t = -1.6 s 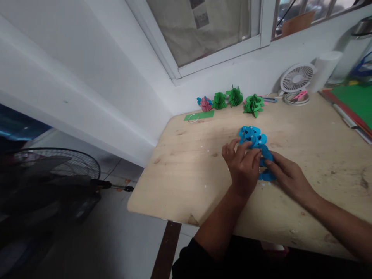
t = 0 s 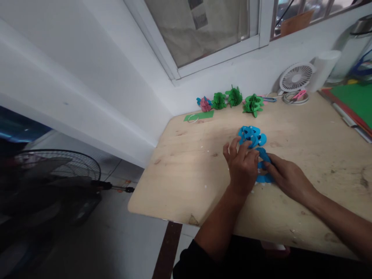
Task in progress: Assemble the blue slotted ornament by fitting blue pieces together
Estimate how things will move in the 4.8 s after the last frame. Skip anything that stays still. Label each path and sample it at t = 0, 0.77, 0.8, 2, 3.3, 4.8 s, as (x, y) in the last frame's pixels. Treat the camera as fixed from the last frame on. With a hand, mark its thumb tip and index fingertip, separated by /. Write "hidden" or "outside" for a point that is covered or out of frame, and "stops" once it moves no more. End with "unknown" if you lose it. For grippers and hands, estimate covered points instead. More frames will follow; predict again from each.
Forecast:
blue slotted paper ornament: (264, 165) (264, 166) (264, 166) (266, 158) (273, 154) (266, 152)
left hand: (256, 153)/(259, 155) (255, 153)/(257, 154) (255, 153)/(257, 155) (244, 151)/(249, 156) (251, 152)/(255, 159) (276, 162)/(259, 141)
right hand: (265, 162)/(258, 163) (264, 162)/(258, 165) (264, 162)/(259, 165) (266, 153)/(262, 155) (275, 145)/(271, 148) (269, 151)/(267, 146)

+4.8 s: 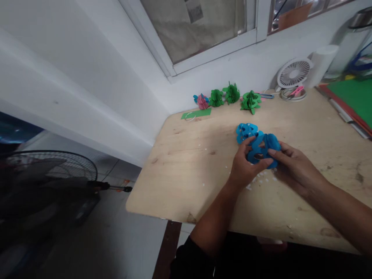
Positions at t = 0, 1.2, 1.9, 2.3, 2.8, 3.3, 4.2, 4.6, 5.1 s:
blue slotted paper ornament: (264, 150) (261, 158) (263, 161) (262, 160) (261, 162) (270, 150) (273, 145) stops
left hand: (273, 160)/(256, 138) (254, 150)/(257, 146) (257, 151)/(259, 151) (256, 152)/(259, 152) (251, 152)/(256, 152) (267, 166)/(270, 171) (273, 160)/(276, 158) stops
right hand: (266, 149)/(264, 143) (258, 155)/(255, 152) (259, 158)/(256, 158) (259, 158)/(254, 159) (257, 158)/(255, 160) (270, 145)/(268, 145) (274, 142)/(272, 138) stops

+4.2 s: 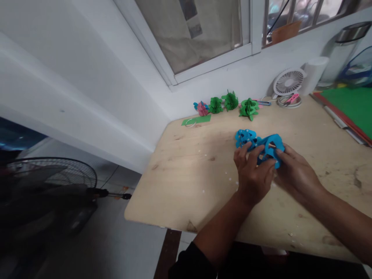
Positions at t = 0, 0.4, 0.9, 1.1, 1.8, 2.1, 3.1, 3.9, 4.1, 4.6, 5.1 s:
left hand: (272, 165)/(274, 164) (271, 163)/(271, 164) (272, 163)/(273, 164) (271, 164)/(273, 165) (273, 164)/(269, 165) (271, 164)/(272, 166) (273, 166)/(271, 166) (273, 164)/(270, 166) (273, 166)/(270, 167) (264, 169)/(268, 172) (271, 167)/(269, 162)
right hand: (272, 148)/(270, 144) (269, 149)/(266, 145) (271, 150)/(268, 146) (271, 150)/(270, 148) (269, 151)/(267, 146) (270, 150)/(268, 147) (274, 148)/(273, 147) (269, 153)/(268, 149) (272, 149)/(271, 147) (278, 146)/(278, 142) (271, 149)/(270, 147)

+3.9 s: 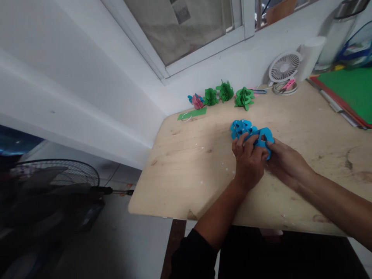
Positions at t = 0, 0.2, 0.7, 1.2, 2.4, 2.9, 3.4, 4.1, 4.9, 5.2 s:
left hand: (267, 152)/(265, 154) (267, 154)/(265, 155) (259, 157)/(262, 160) (265, 154)/(264, 150) (252, 145)/(255, 147) (246, 145)/(244, 133) (259, 149)/(257, 148) (263, 151)/(259, 147) (266, 151)/(265, 151) (266, 151)/(264, 153)
right hand: (263, 141)/(262, 137) (267, 138)/(265, 135) (272, 133)/(272, 130) (265, 138)/(265, 135) (260, 140)/(259, 136) (261, 139)/(259, 137) (261, 139)/(260, 137) (261, 140)/(260, 137) (259, 142)/(259, 140) (259, 144)/(257, 143)

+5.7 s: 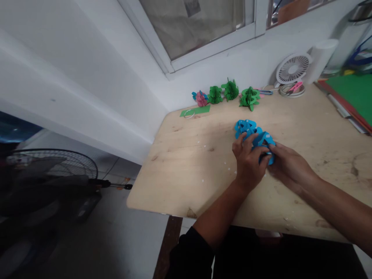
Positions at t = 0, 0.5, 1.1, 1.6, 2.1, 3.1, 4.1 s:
blue slotted paper ornament: (266, 146) (265, 147) (269, 143) (266, 146) (262, 152) (261, 155) (264, 149)
left hand: (270, 154)/(267, 153) (268, 153)/(265, 154) (268, 163)/(272, 166) (264, 153)/(269, 151) (257, 145)/(257, 144) (254, 145)/(257, 146) (238, 144)/(242, 148)
right hand: (266, 144)/(262, 142) (264, 143)/(261, 143) (270, 139)/(267, 138) (265, 144)/(262, 143) (261, 152)/(254, 148) (259, 152)/(254, 153) (265, 143)/(262, 145)

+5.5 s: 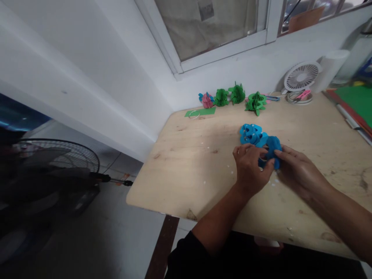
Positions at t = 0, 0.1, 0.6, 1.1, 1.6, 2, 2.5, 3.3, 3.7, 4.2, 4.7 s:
blue slotted paper ornament: (271, 153) (271, 153) (269, 153) (270, 153) (271, 153) (272, 153) (272, 152) (270, 155) (266, 160) stops
left hand: (270, 159)/(268, 156) (269, 158)/(267, 155) (267, 157)/(265, 155) (259, 155)/(264, 156) (271, 157)/(272, 157) (275, 160)/(275, 159) (275, 161)/(276, 159) (263, 152)/(265, 146) (259, 149)/(261, 150) stops
right hand: (271, 149)/(269, 148) (272, 148)/(269, 149) (272, 146)/(270, 147) (273, 146)/(271, 146) (273, 147)/(270, 146) (274, 148)/(270, 148) (273, 146)/(271, 147) (270, 149)/(265, 148) (263, 156)/(260, 157) stops

